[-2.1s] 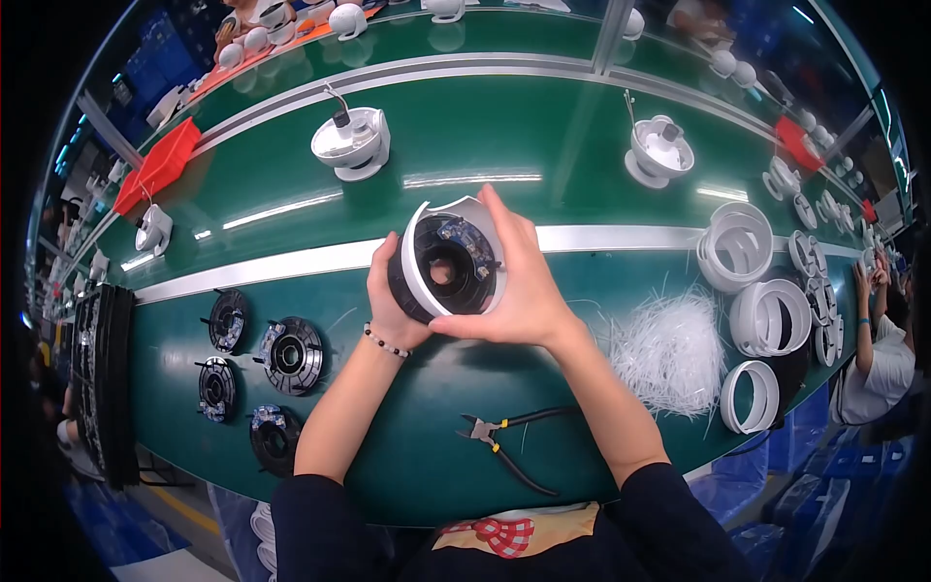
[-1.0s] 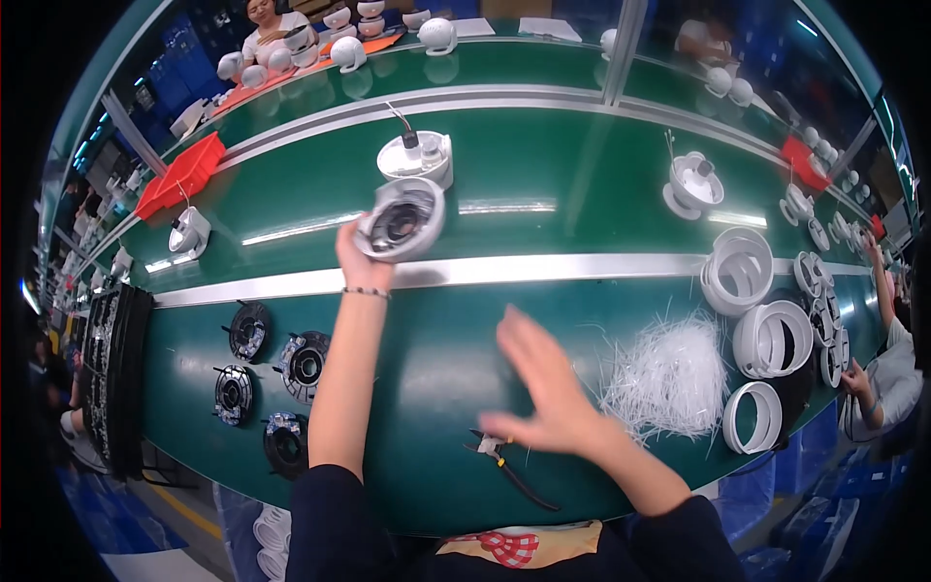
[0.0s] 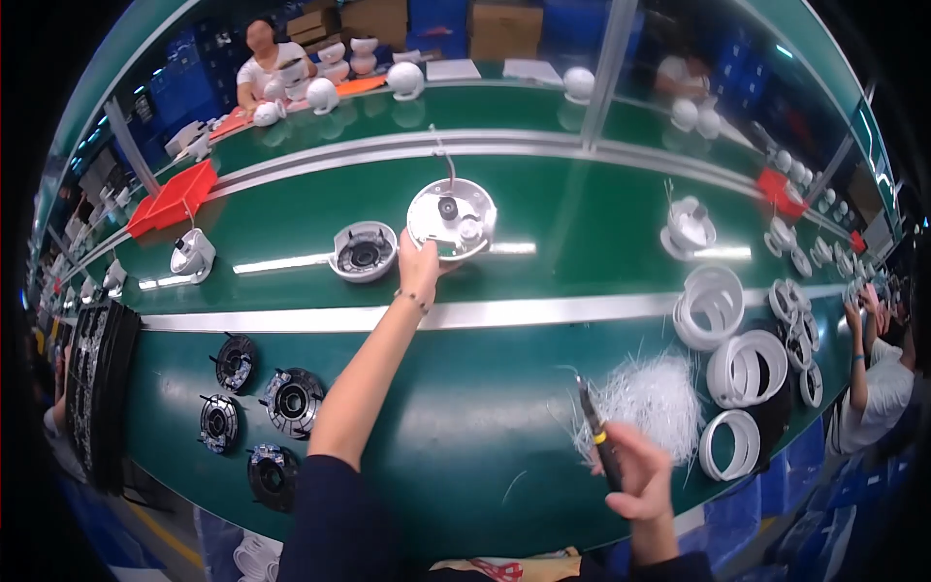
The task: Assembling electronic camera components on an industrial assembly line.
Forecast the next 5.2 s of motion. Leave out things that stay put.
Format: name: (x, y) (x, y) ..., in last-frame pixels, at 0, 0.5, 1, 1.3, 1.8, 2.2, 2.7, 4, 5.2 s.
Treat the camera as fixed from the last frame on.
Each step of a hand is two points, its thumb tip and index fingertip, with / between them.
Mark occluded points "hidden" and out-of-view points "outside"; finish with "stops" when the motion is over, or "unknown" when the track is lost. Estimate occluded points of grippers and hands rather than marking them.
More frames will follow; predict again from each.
black and yellow cutting pliers: (599, 434) (534, 352) (515, 353) (539, 386) (410, 506) (314, 496) stops
white camera base with wires: (451, 220) (475, 354) (458, 364) (421, 313) (467, 219) (455, 216) stops
black disc with circuit board: (292, 402) (292, 402) (292, 402) (292, 402) (292, 402) (292, 402) (259, 377) (327, 302) (326, 319)
white plastic ring housing: (710, 301) (710, 301) (710, 301) (710, 301) (710, 301) (710, 301) (690, 285) (424, 397) (372, 335)
left hand: (432, 245)/(425, 225) (439, 379)/(436, 320) (430, 387)/(426, 326) (421, 343)/(420, 301) (472, 217)/(470, 220) (244, 345)/(262, 321) (240, 369)/(244, 340) (331, 318)/(322, 294) (309, 327)/(315, 304)
right hand: (607, 496)/(607, 425) (574, 400)/(561, 341) (568, 401)/(542, 347) (586, 455)/(575, 381) (440, 540)/(420, 498) (623, 398)/(630, 361) (712, 277)/(715, 269) (415, 402)/(416, 308) (339, 366)/(418, 296)

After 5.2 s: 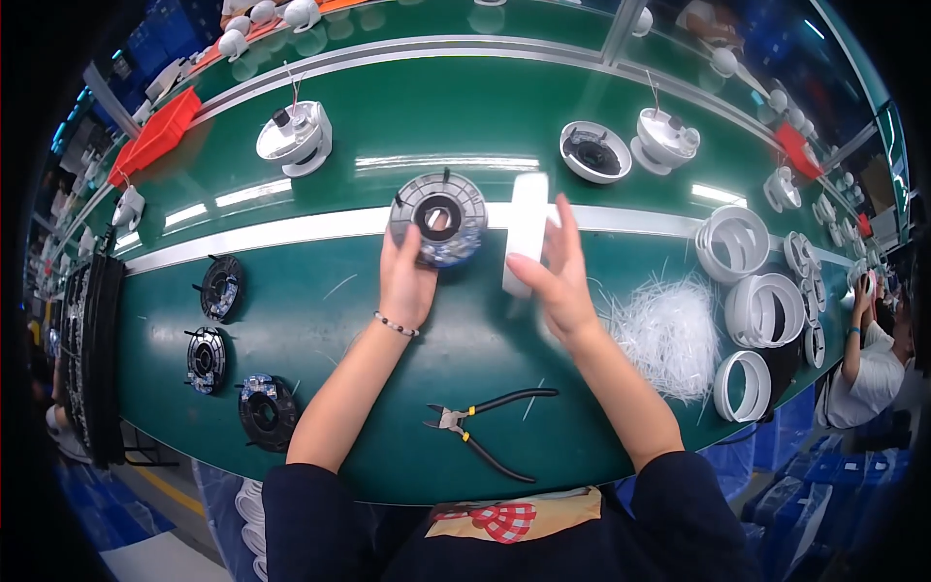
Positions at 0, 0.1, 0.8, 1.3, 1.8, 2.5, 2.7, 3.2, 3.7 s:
black disc with circuit board: (438, 218) (450, 234) (405, 273) (371, 273) (346, 274) (339, 275) (326, 280) (254, 186) (217, 171)
white plastic ring housing: (525, 234) (501, 243) (425, 268) (391, 270) (363, 270) (339, 274) (325, 278) (259, 184) (218, 170)
left hand: (418, 227)/(418, 202) (450, 266)/(443, 214) (358, 235)/(437, 230) (342, 238)/(411, 226) (333, 239)/(396, 226) (323, 243)/(385, 236) (319, 252)/(373, 241) (242, 186)/(260, 172) (254, 141)/(246, 122)
right hand: (501, 267)/(559, 199) (484, 271)/(539, 209) (406, 330)/(471, 218) (383, 323)/(450, 215) (371, 326)/(423, 212) (348, 324)/(418, 224) (332, 322)/(408, 229) (519, 251)/(566, 201) (737, 205)/(738, 200)

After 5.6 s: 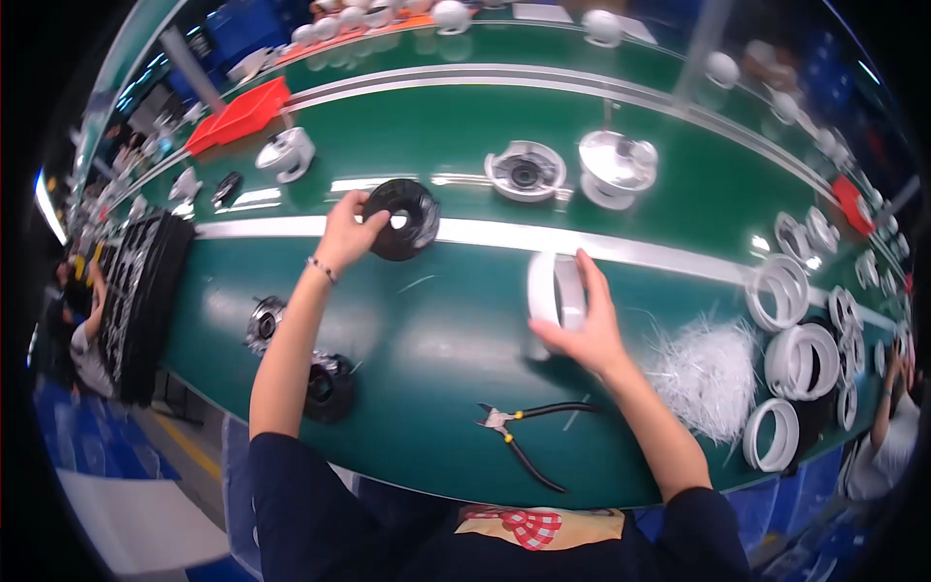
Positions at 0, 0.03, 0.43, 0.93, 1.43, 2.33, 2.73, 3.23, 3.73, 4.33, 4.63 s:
black and yellow cutting pliers: (514, 426) (514, 426) (514, 426) (514, 426) (514, 426) (514, 426) (514, 426) (694, 325) (737, 175) (743, 176) (752, 182)
black disc with circuit board: (400, 220) (431, 215) (561, 269) (556, 287) (551, 285) (544, 263) (472, 180) (603, 183) stops
white plastic ring housing: (557, 295) (563, 287) (565, 263) (551, 285) (552, 281) (540, 262) (473, 180) (604, 181) stops
left hand: (381, 220)/(372, 207) (406, 221)/(397, 208) (510, 230)/(562, 238) (507, 235)/(566, 243) (511, 238)/(560, 241) (503, 229)/(534, 219) (439, 161)/(436, 157) (691, 167)/(693, 155) (693, 175)/(691, 172) (708, 169)/(706, 169) (718, 174)/(716, 174)
right hand: (529, 337)/(577, 254) (530, 320)/(585, 244) (523, 304)/(611, 224) (548, 345)/(592, 230) (543, 331)/(601, 239) (530, 328)/(603, 245) (564, 469)/(559, 405) (724, 364)/(742, 327) (751, 176)/(746, 166) (756, 182)/(754, 172) (766, 186)/(763, 179)

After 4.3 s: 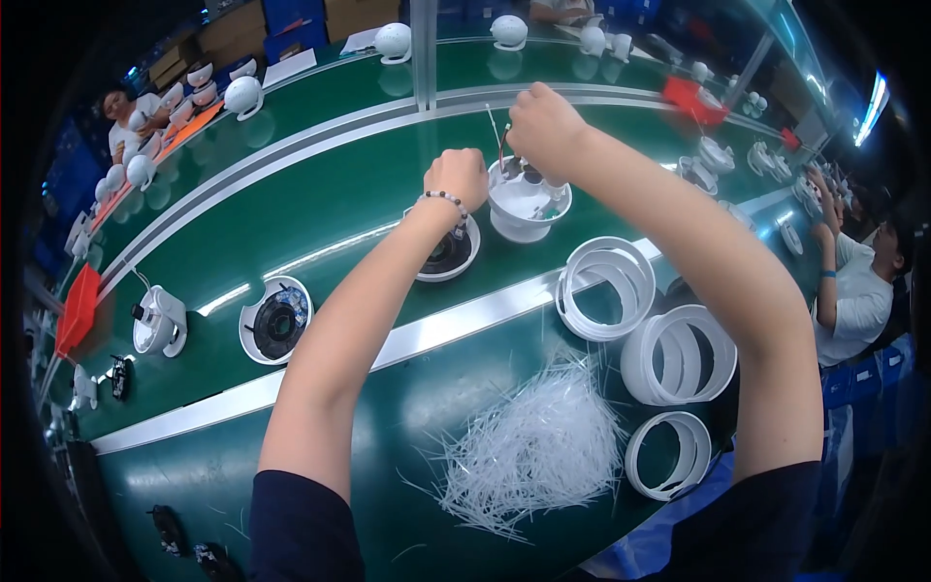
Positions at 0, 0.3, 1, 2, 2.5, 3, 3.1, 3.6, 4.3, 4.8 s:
black and yellow cutting pliers: (521, 163) (539, 163) (493, 540) (325, 550) stops
black disc with circuit board: (217, 563) (217, 563) (217, 563) (233, 494) (255, 491) (229, 494) (228, 495) (233, 505) (186, 515) (178, 514)
white plastic ring housing: (669, 455) (669, 455) (669, 455) (658, 466) (580, 504) (264, 481) (254, 487) (200, 511) (168, 518) (152, 523)
left hand: (479, 173)/(479, 174) (495, 173)/(494, 173) (189, 550)/(178, 538) (212, 504)/(208, 462) (229, 509)/(214, 473) (198, 499)/(191, 477) (198, 499)/(191, 478) (192, 503)/(187, 480) (142, 508)/(157, 489) (138, 508)/(150, 489)
right hand: (545, 160)/(539, 147) (563, 157)/(556, 148) (538, 553)/(489, 526) (695, 451)/(710, 435) (624, 510)/(617, 503) (267, 502)/(244, 487) (272, 510)/(230, 463) (221, 548)/(190, 461) (190, 552)/(153, 476) (180, 559)/(132, 483)

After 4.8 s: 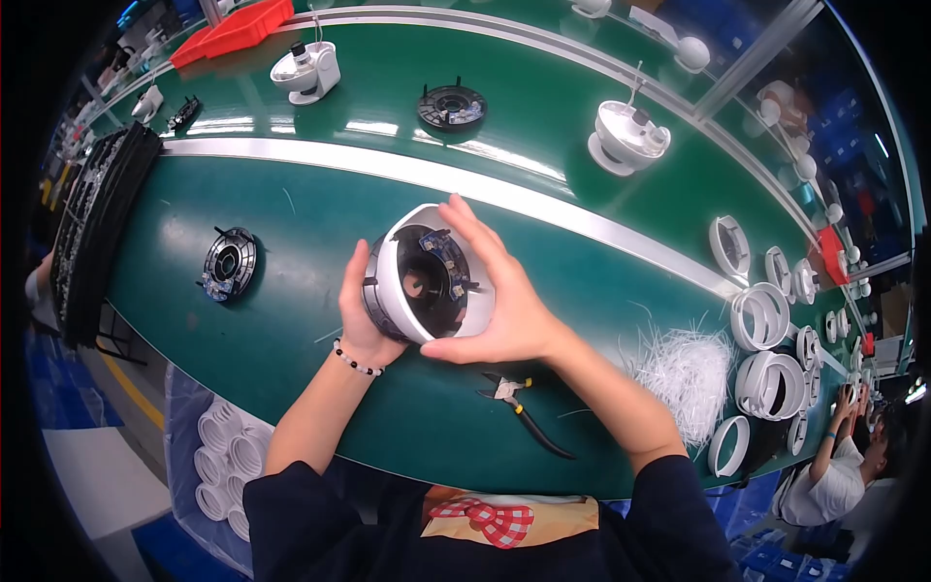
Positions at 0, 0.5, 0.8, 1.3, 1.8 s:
black disc with circuit board: (416, 282) (387, 276) (366, 261) (333, 236) (326, 124)
white plastic ring housing: (433, 276) (386, 276) (365, 258) (333, 231) (330, 123)
left hand: (361, 238)/(432, 230) (325, 236)/(398, 224) (293, 234)/(378, 219) (287, 221)/(350, 199) (293, 118)/(320, 105)
right hand: (433, 350)/(451, 206) (385, 343)/(401, 201) (347, 320)/(405, 190) (307, 288)/(393, 177) (372, 381)/(401, 260)

